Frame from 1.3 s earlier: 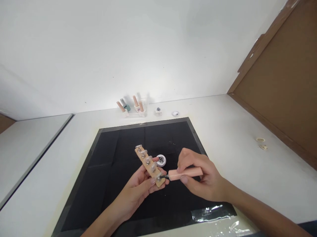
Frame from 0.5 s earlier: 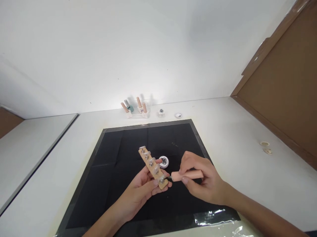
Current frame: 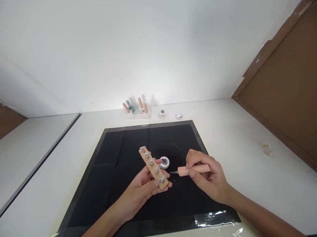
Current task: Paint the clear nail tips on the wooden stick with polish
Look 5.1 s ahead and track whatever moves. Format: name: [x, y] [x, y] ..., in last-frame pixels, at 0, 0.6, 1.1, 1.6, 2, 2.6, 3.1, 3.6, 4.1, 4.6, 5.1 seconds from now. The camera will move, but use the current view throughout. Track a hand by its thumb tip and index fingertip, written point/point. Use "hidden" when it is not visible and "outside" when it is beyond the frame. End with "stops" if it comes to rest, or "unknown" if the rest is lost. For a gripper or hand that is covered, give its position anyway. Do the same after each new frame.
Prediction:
wooden stick with clear nail tips: [154, 167] [155, 167] [155, 168] [164, 165] [162, 166] [160, 166] [161, 167] stops
nail polish brush with pink handle: [192, 170] [198, 165] [198, 173] [201, 172] [201, 165] [197, 170] [188, 177] [191, 173] [189, 173] [187, 177] [190, 172]
left hand: [160, 178]/[163, 160] [163, 179]/[165, 162] [164, 185]/[166, 163] [174, 183]/[173, 161] [172, 183]/[172, 161] [168, 182]/[169, 162] [170, 187]/[170, 162] [170, 189]/[170, 163] [171, 189]/[171, 164] [173, 187]/[172, 162] [171, 186]/[171, 163]
right hand: [188, 169]/[188, 173] [192, 167]/[193, 166] [193, 171]/[195, 176] [196, 162]/[199, 176] [199, 154]/[198, 166] [195, 159]/[195, 171] [183, 172]/[187, 180] [186, 162]/[192, 176] [185, 161]/[188, 173] [181, 167]/[184, 178] [184, 158]/[190, 171]

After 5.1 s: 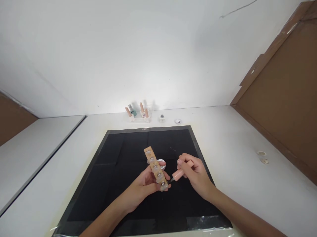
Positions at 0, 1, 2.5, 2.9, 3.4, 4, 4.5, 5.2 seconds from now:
nail polish brush with pink handle: [182, 171] [180, 171] [178, 173] [182, 168] [179, 172] [183, 168] [182, 169] [188, 179]
right hand: [177, 158]/[181, 171] [174, 158]/[180, 172] [176, 165]/[177, 175] [179, 157]/[182, 169] [176, 164]/[179, 175] [180, 157]/[182, 168] [178, 158]/[183, 170] [181, 175]/[187, 182]

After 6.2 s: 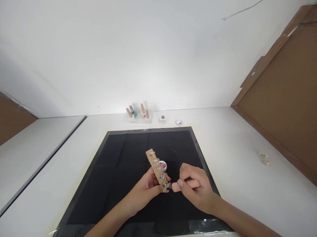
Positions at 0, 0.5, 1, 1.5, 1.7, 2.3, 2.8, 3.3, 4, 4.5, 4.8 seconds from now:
nail polish brush with pink handle: [184, 186] [188, 184] [184, 189] [185, 185] [183, 184] [184, 185] [184, 184] [183, 182] [181, 180] [184, 174] [179, 181]
right hand: [179, 178]/[186, 188] [183, 174]/[186, 186] [179, 182]/[184, 193] [180, 179]/[186, 189] [177, 177]/[184, 189] [178, 178]/[187, 189] [179, 176]/[186, 188] [177, 175]/[184, 184] [176, 172]/[182, 182] [178, 165]/[185, 177] [173, 173]/[180, 182]

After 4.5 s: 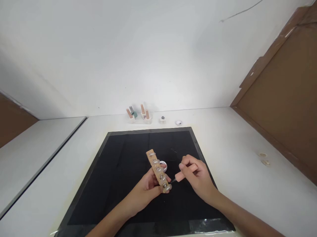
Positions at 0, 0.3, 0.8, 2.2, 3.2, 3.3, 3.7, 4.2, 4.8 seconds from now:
nail polish brush with pink handle: [185, 172] [180, 179] [182, 179] [185, 172] [182, 165] [182, 165] [183, 166] [188, 191] [187, 191]
left hand: [169, 188]/[167, 167] [169, 187]/[168, 165] [170, 187]/[168, 165] [169, 188]/[167, 166] [166, 185]/[165, 165] [164, 184]/[164, 164] [161, 181]/[164, 163] [168, 183]/[166, 164] [169, 186]/[168, 167]
right hand: [179, 164]/[185, 176] [173, 172]/[181, 181] [176, 171]/[184, 181] [179, 163]/[184, 175] [183, 159]/[178, 163] [183, 159]/[178, 164] [181, 169]/[181, 167] [182, 182]/[183, 192] [180, 185]/[180, 193]

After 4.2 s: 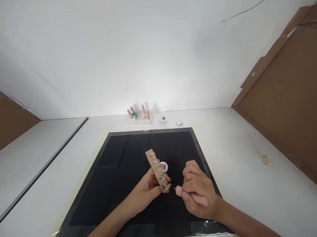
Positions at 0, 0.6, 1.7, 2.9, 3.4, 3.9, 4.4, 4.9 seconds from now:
nail polish brush with pink handle: [189, 196] [189, 195] [187, 195] [191, 191] [186, 196] [185, 192] [187, 185] [186, 184]
right hand: [183, 187]/[184, 197] [181, 190]/[182, 198] [181, 188]/[184, 198] [182, 185]/[187, 196] [178, 189]/[183, 199] [178, 185]/[184, 196] [180, 177]/[186, 192] [179, 176]/[185, 192]

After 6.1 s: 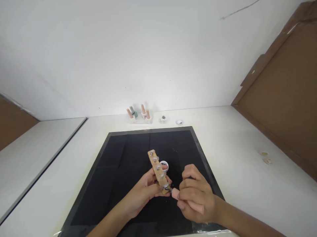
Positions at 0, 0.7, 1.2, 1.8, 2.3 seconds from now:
nail polish brush with pink handle: [186, 199] [189, 197] [189, 191] [189, 196] [191, 193]
right hand: [180, 196]/[178, 203] [183, 190]/[182, 198] [183, 182]/[186, 194] [183, 185]/[187, 197] [185, 186]/[187, 197]

